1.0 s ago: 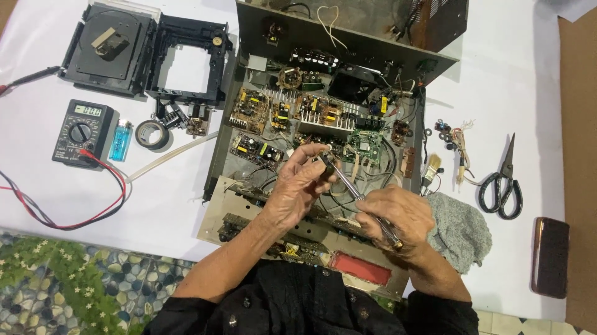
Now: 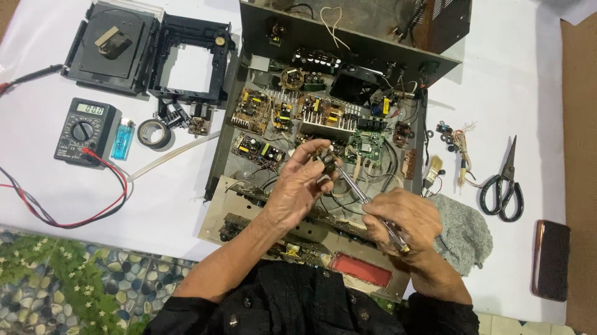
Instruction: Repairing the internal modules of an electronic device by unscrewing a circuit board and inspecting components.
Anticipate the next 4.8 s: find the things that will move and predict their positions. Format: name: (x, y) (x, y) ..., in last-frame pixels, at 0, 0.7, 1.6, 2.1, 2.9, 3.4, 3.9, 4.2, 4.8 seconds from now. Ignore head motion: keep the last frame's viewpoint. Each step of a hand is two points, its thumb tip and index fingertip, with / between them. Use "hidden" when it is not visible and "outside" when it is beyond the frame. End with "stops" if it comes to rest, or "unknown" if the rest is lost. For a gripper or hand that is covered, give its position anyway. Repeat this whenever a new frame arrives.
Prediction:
clear-handled screwdriver: (372, 207) (372, 206) (371, 205) (371, 205) (396, 198) (396, 193) (395, 198) (392, 198) (389, 196)
left hand: (320, 161)/(324, 141) (321, 164)/(327, 141) (319, 162)/(329, 139) (320, 163)/(327, 139) (324, 165)/(337, 147) (324, 167)/(331, 152) stops
right hand: (365, 214)/(370, 207) (367, 215)/(371, 208) (365, 215)/(369, 206) (365, 215)/(367, 208) (407, 212)/(397, 192) (395, 199)/(396, 193) (387, 207)/(394, 198) (382, 207)/(390, 199) (380, 204)/(386, 197)

